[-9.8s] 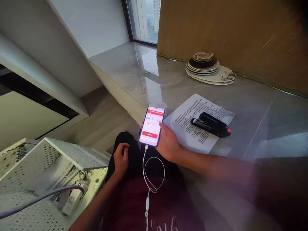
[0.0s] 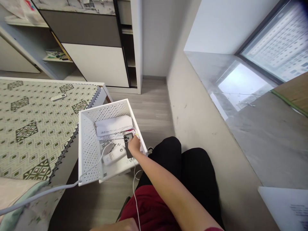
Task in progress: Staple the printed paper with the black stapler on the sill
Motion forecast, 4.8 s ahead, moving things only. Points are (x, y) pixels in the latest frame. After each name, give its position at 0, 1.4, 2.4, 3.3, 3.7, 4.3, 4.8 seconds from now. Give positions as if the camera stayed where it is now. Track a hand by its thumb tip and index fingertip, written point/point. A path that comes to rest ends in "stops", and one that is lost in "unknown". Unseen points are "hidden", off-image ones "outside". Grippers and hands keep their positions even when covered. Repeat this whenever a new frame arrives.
smartphone with white cable: (129, 144) (105, 160) hidden hidden hidden hidden hidden
printed white paper sheets: (290, 210) (290, 210) (290, 210) (290, 210) (290, 210) (290, 210) (287, 201)
right hand: (131, 140)/(131, 138) (107, 159)/(108, 148) outside outside outside outside outside

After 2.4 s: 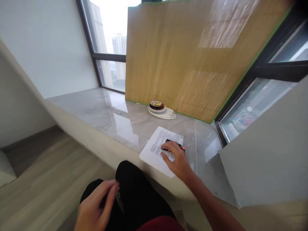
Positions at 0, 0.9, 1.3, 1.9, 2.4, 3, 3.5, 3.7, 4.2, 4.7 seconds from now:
black stapler with red button: (174, 146) (171, 137) (169, 137) (165, 140) (186, 129) (179, 133) stops
left hand: (114, 193)/(118, 185) (154, 127)/(157, 124) (151, 125)/(153, 122) (144, 125)/(145, 122) (158, 137)/(157, 132) (164, 141)/(169, 134) (166, 144)/(174, 138) stops
right hand: (164, 155)/(161, 151) (170, 140)/(168, 133) (168, 140)/(167, 132) (164, 144)/(161, 135) (185, 131)/(185, 126) (179, 134)/(176, 127) (180, 133)/(173, 126) (180, 133)/(173, 127) stops

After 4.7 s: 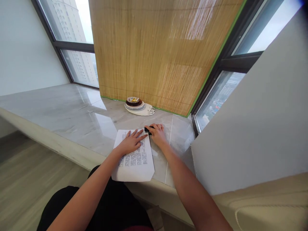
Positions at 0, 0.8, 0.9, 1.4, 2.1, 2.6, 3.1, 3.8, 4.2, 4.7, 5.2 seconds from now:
black stapler with red button: (151, 130) (155, 127) (157, 125) (146, 127) (140, 133) (140, 133) (139, 132) (141, 128) (138, 133) (135, 132) (138, 133)
printed white paper sheets: (133, 155) (135, 155) (134, 155) (133, 149) (138, 147) stops
left hand: (139, 143)/(147, 136) (137, 143)/(144, 135) (138, 143)/(144, 136) (133, 136)/(134, 133) (130, 131)/(133, 130) (127, 124)/(130, 127) (122, 123)/(126, 124) (124, 124)/(124, 124) (131, 132)/(135, 130) (133, 140)/(136, 132) (117, 123)/(118, 120)
right hand: (152, 131)/(144, 127) (158, 130)/(156, 125) (159, 128)/(158, 123) (146, 129)/(148, 125) (140, 133)/(140, 129) (150, 132)/(143, 130) (140, 135)/(140, 129) (140, 132)/(141, 127) (136, 134)/(137, 126) (132, 139)/(128, 139) (160, 128)/(158, 129)

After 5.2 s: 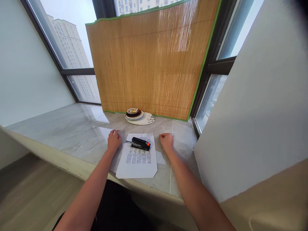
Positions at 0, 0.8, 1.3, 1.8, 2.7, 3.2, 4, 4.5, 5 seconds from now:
left hand: (119, 136)/(120, 133) (121, 139)/(125, 138) (127, 142)/(128, 138) (129, 146)/(130, 142) (130, 147)/(129, 144) (130, 148)/(129, 145) (130, 147)/(130, 145) (130, 147)/(129, 139) (125, 142)/(125, 138)
right hand: (161, 136)/(160, 137) (140, 148)/(138, 140) (140, 148)/(137, 140) (140, 148)/(137, 140) (140, 150)/(137, 141) (140, 149)/(138, 141) (142, 146)/(140, 139) (141, 148)/(139, 141) (138, 154)/(137, 147)

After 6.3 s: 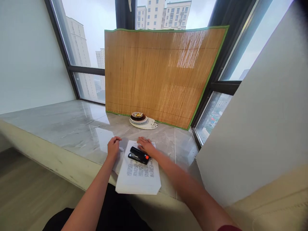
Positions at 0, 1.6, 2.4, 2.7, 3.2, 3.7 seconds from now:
printed white paper sheets: (139, 167) (145, 168) stops
left hand: (121, 141)/(124, 141) (136, 150)/(137, 147) stops
right hand: (139, 147)/(136, 143) (157, 142)/(157, 140) unknown

